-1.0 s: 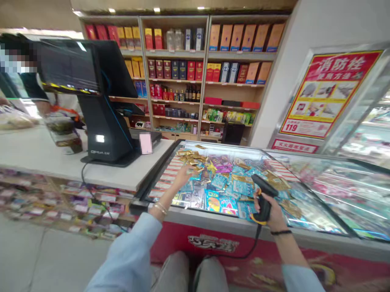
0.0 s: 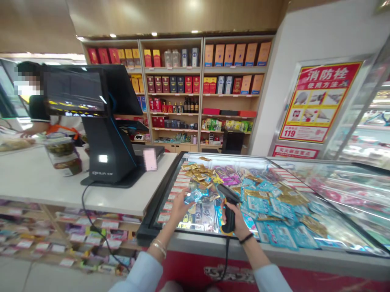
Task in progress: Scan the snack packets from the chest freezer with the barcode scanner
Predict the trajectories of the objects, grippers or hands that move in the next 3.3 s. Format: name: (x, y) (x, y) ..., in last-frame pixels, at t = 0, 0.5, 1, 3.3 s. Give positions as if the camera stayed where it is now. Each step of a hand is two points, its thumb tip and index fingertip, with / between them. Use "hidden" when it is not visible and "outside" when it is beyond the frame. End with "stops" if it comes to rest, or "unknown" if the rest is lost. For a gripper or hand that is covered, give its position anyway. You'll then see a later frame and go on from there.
black and yellow barcode scanner: (229, 207) (240, 227) (236, 231) (252, 210)
blue snack packet: (195, 195) (187, 195) (185, 182) hidden
left hand: (193, 199)/(190, 192) (189, 198)/(186, 193) (188, 188)/(186, 187) (248, 182)/(247, 179)
right hand: (225, 202)/(223, 202) (232, 222)/(232, 222) (228, 226)/(227, 225) (255, 210)/(247, 207)

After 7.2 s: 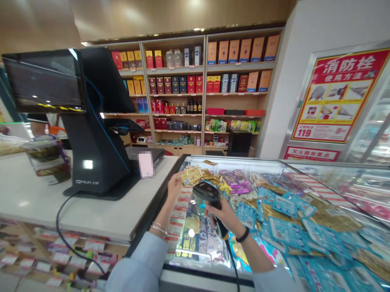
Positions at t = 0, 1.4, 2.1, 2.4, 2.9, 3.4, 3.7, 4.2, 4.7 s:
black and yellow barcode scanner: (212, 204) (262, 199) outside outside outside (247, 195) (227, 199) (234, 200) (231, 200)
gold snack packet: hidden (209, 175) (292, 194) (292, 208) hidden hidden hidden hidden hidden
right hand: (204, 205)/(207, 208) (253, 200)/(254, 204) outside outside outside/(386, 228) (243, 192)/(240, 193) (223, 196)/(222, 198) (228, 194)/(227, 196) (226, 196)/(224, 198)

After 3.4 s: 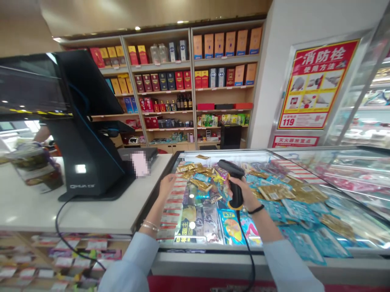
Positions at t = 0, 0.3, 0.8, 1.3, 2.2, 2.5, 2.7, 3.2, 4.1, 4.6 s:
black and yellow barcode scanner: (233, 181) (218, 187) (223, 186) (221, 187) (220, 188) (221, 189) (221, 185) (213, 189) (221, 186) (300, 191)
gold snack packet: hidden hidden hidden hidden (187, 189) (182, 178) (179, 171) (181, 168) (190, 176) (259, 173)
left hand: (178, 177)/(179, 178) (189, 185)/(190, 184) (187, 179)/(191, 181) (187, 177)/(193, 177) (183, 185)/(177, 180) unknown
right hand: (229, 178)/(228, 180) (213, 184)/(213, 186) (218, 182)/(217, 184) (216, 184)/(215, 186) (215, 185)/(214, 188) (215, 185)/(215, 188) (214, 182)/(215, 185) (206, 188)/(208, 192) (216, 183)/(215, 186) (294, 185)/(288, 186)

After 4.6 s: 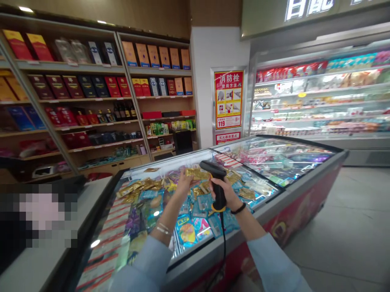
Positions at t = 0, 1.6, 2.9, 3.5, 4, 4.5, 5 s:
black and yellow barcode scanner: (216, 182) (168, 192) (161, 204) (160, 203) (157, 205) (168, 191) (236, 180)
gold snack packet: hidden hidden (122, 206) (122, 192) (153, 186) (181, 181) (206, 177)
left hand: (194, 175)/(188, 168) (113, 208)/(110, 209) (115, 208)/(107, 209) (114, 197)/(112, 199) unknown
right hand: (211, 179)/(210, 180) (164, 190)/(164, 192) (155, 201)/(156, 204) (151, 202)/(155, 205) (149, 205)/(154, 209) (160, 192)/(164, 196) (231, 175)/(230, 179)

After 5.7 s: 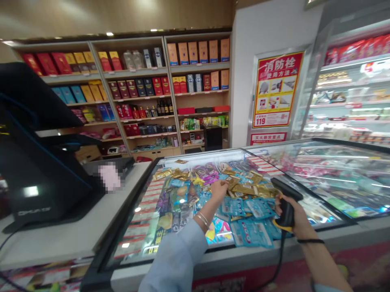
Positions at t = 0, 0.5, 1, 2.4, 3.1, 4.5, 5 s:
black and yellow barcode scanner: (287, 203) (225, 183) (189, 194) (189, 197) (180, 207) (188, 202) (258, 181)
gold snack packet: hidden hidden hidden (155, 181) (155, 175) (160, 178) (190, 167)
left hand: (226, 186)/(228, 183) (165, 181)/(167, 180) (151, 187)/(152, 187) (152, 186)/(148, 187) (151, 179)/(150, 179) (154, 184)/(153, 185) (183, 168)/(183, 167)
right hand: (280, 195)/(279, 198) (220, 179)/(219, 180) (185, 190)/(185, 192) (184, 192)/(184, 195) (170, 211)/(175, 216) (185, 200)/(183, 201) (251, 181)/(247, 180)

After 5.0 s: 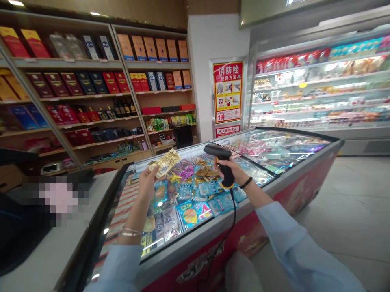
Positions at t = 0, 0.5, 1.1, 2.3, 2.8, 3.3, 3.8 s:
black and yellow barcode scanner: (222, 162) (252, 174) (250, 178) (255, 179) (225, 173) (160, 194) (162, 198)
gold snack packet: (166, 163) (202, 175) (208, 182) (202, 195) stops
left hand: (159, 167)/(159, 166) (194, 176)/(191, 172) (204, 184)/(203, 180) unknown
right hand: (218, 163)/(215, 164) (249, 169)/(246, 171) (247, 176)/(245, 176) (252, 174)/(250, 175) (221, 170)/(219, 171) (155, 194)/(157, 195) (155, 198)/(159, 199)

